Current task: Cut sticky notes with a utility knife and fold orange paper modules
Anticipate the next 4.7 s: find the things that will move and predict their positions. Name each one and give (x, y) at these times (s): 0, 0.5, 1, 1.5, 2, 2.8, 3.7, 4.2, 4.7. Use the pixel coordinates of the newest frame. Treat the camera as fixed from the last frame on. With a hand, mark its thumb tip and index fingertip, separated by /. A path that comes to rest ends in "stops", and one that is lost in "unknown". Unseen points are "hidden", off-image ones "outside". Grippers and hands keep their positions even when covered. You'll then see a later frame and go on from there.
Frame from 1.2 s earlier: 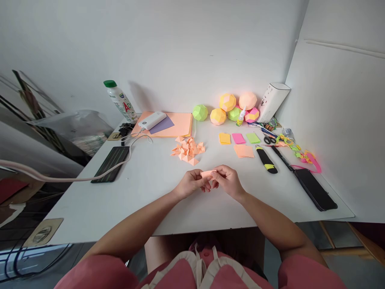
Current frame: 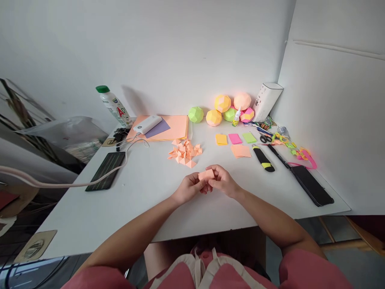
left hand: (209, 179)/(206, 185) (207, 176)/(201, 182) (208, 178)/(205, 183) (206, 178)/(201, 182) (201, 171)/(205, 179) (202, 170)/(202, 174) (205, 175)/(207, 175) (207, 176)/(206, 178) (207, 176)/(206, 179)
right hand: (209, 182)/(208, 171) (219, 168)/(218, 161) (210, 179)/(209, 165) (214, 175)/(212, 165) (211, 177)/(210, 175) (207, 180)/(204, 179) (209, 176)/(207, 176) (209, 176)/(209, 178) (209, 175)/(211, 177)

